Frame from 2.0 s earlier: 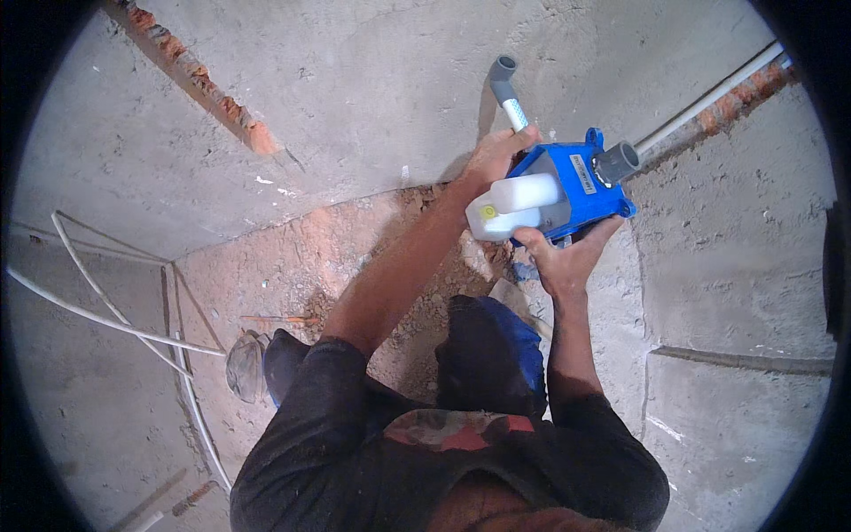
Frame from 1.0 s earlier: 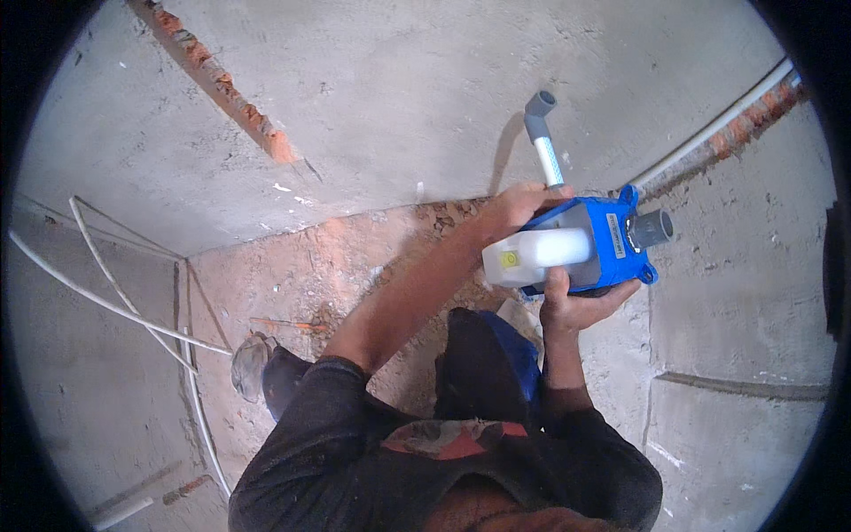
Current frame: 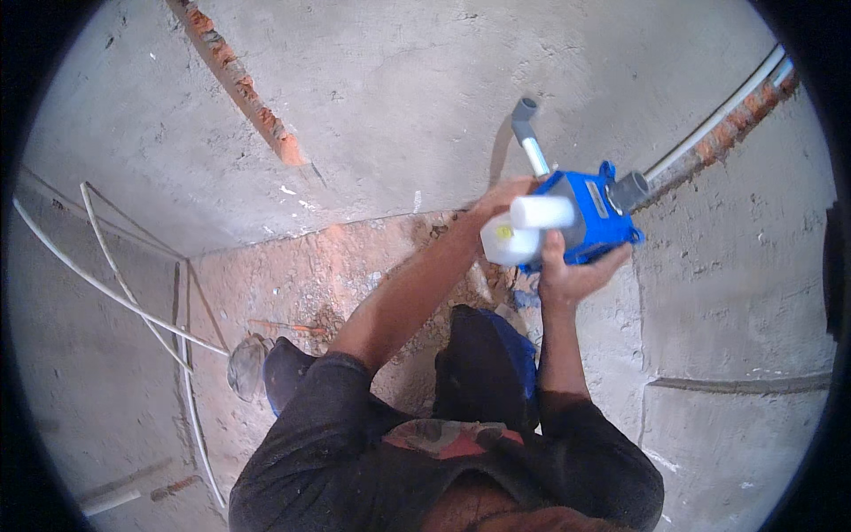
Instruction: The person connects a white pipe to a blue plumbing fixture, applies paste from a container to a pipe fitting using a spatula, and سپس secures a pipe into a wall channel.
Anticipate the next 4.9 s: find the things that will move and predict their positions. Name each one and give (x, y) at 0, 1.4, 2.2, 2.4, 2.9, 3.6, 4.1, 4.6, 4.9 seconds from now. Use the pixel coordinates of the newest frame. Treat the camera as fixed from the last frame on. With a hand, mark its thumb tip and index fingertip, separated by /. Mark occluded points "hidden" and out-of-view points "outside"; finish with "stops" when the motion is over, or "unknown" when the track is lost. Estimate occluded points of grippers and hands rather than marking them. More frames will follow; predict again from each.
blue plumbing valve with white cover and attached elbow pipe: (565, 219) (537, 263) (522, 267) (524, 267) (526, 263) (509, 263) (511, 230) (464, 211) (370, 242)
left hand: (539, 190)/(551, 192) (425, 187)/(421, 190) (412, 203)/(404, 200) (418, 195)/(409, 188) (403, 199)/(400, 210) (380, 198)/(384, 200) (336, 199)/(370, 195) (373, 231)/(391, 223) (337, 250)/(363, 232)
right hand: (540, 215)/(613, 213) (571, 260)/(556, 234) (550, 264)/(545, 243) (554, 266)/(545, 243) (555, 266)/(552, 244) (538, 258)/(534, 235) (548, 226)/(548, 204) (483, 195)/(474, 179) (373, 237)/(366, 197)

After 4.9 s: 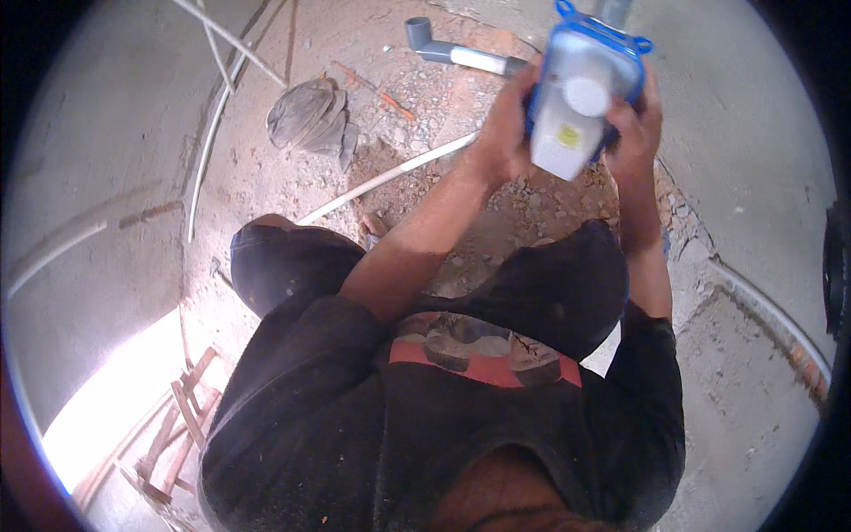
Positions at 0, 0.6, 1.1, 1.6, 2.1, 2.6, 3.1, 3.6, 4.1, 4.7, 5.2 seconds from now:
blue plumbing valve with white cover and attached elbow pipe: (582, 93) (413, 46) outside hidden hidden hidden hidden hidden hidden hidden hidden
left hand: (537, 64)/(575, 72) (358, 47)/(410, 25) outside unknown
right hand: (601, 96)/(619, 51) (462, 155)/(458, 146) (511, 116)/(516, 88) unknown

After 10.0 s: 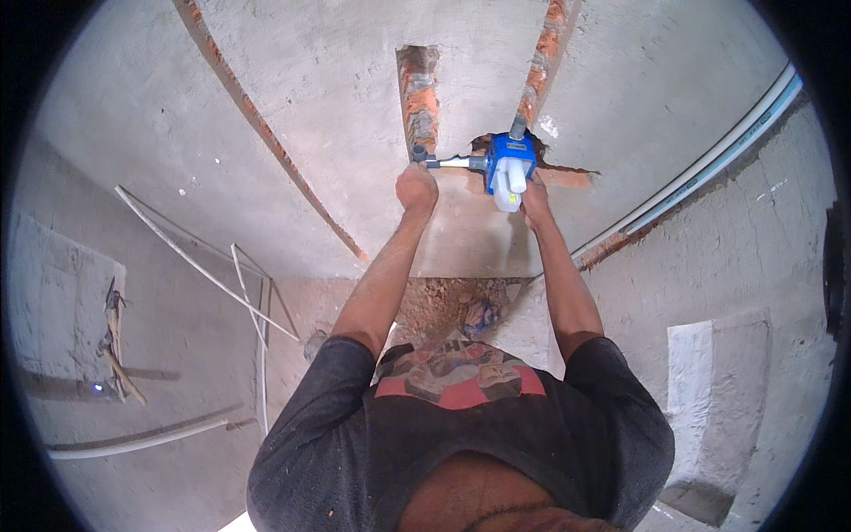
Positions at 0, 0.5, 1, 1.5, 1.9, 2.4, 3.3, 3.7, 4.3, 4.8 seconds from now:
blue plumbing valve with white cover and attached elbow pipe: (511, 168) (507, 167) (511, 168) (510, 168) (512, 168) (509, 169) (508, 168) (512, 169) (468, 236) (397, 306)
left hand: (425, 163)/(422, 174) (423, 162)/(419, 170) (423, 154)/(419, 161) (426, 152)/(421, 161) (428, 149)/(425, 159) (429, 154)/(421, 155) (427, 155)/(420, 154) (424, 158)/(422, 156) (410, 264)/(399, 237) (343, 323)/(342, 320)
right hand: (514, 174)/(514, 165) (513, 171)/(513, 161) (514, 172)/(515, 161) (516, 171)/(514, 163) (505, 168)/(513, 164) (502, 170)/(509, 165) (499, 170)/(509, 164) (505, 171)/(510, 166) (473, 241)/(465, 240) (397, 306)/(397, 305)

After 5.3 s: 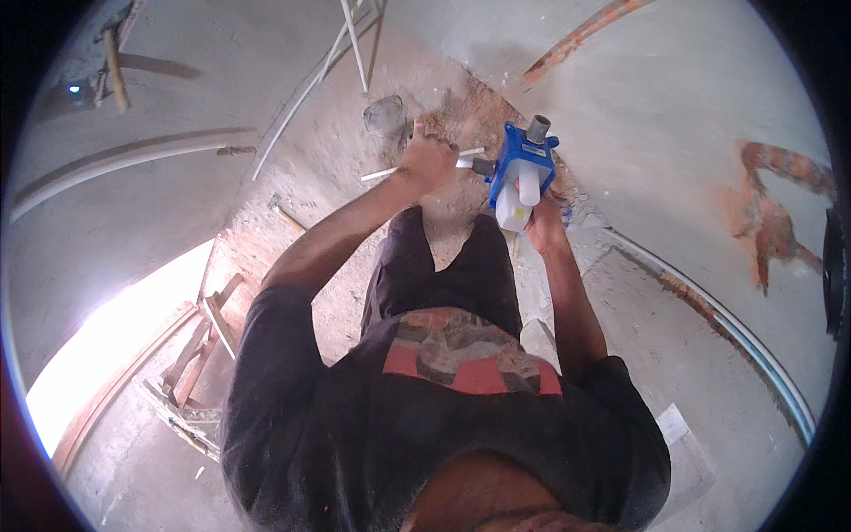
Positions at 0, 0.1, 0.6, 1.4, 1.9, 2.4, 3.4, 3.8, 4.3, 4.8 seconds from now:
blue plumbing valve with white cover and attached elbow pipe: (523, 176) (510, 168) (486, 136) stops
left hand: (466, 172)/(447, 154) (460, 167)/(439, 155) (461, 141)/(444, 137) (457, 141)/(447, 133) (461, 142)/(451, 134) (460, 142)/(451, 133) (460, 145)/(451, 138) stops
right hand: (522, 185)/(520, 177) (509, 177)/(508, 171) (489, 139)/(487, 134) (481, 143)/(481, 136) (485, 141)/(487, 133) (488, 143)/(486, 136) (487, 142)/(488, 135) (476, 145)/(488, 131) (487, 143)/(489, 129) (487, 141)/(487, 130)

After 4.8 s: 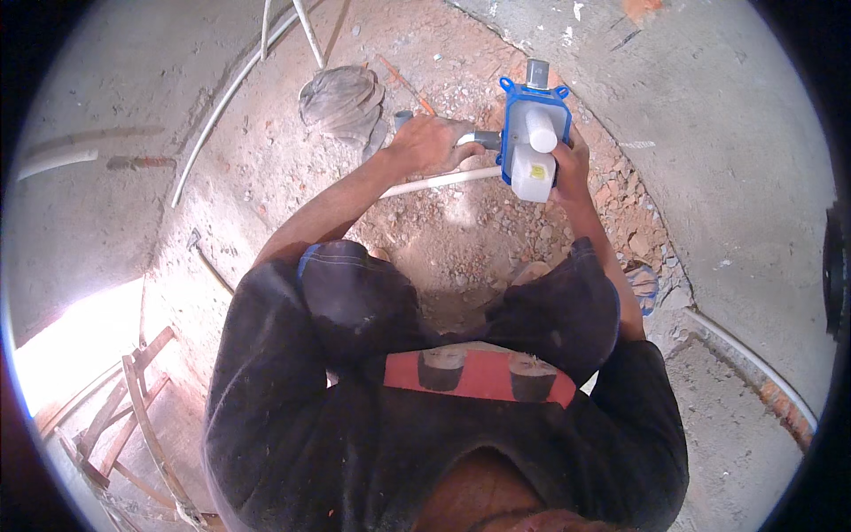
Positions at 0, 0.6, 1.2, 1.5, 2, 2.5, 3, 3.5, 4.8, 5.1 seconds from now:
blue plumbing valve with white cover and attached elbow pipe: (535, 138) (532, 136) (505, 136) (464, 150) (462, 161) (462, 161) (448, 185) (452, 194) (456, 202) (445, 205)
left hand: (480, 150)/(464, 136) (480, 148)/(465, 133) (413, 163)/(406, 135) (382, 179)/(369, 151) (370, 176)/(357, 153) (368, 191)/(343, 174) (350, 207)/(338, 182) (359, 224)/(343, 199) (364, 220)/(352, 194) (354, 222)/(340, 196)
right hand: (542, 135)/(538, 116) (543, 132)/(545, 113) (517, 138)/(519, 98) (467, 162)/(487, 106) (468, 178)/(490, 118) (468, 173)/(485, 119) (448, 210)/(475, 135) (453, 216)/(476, 137) (464, 229)/(494, 143) (458, 230)/(482, 140)

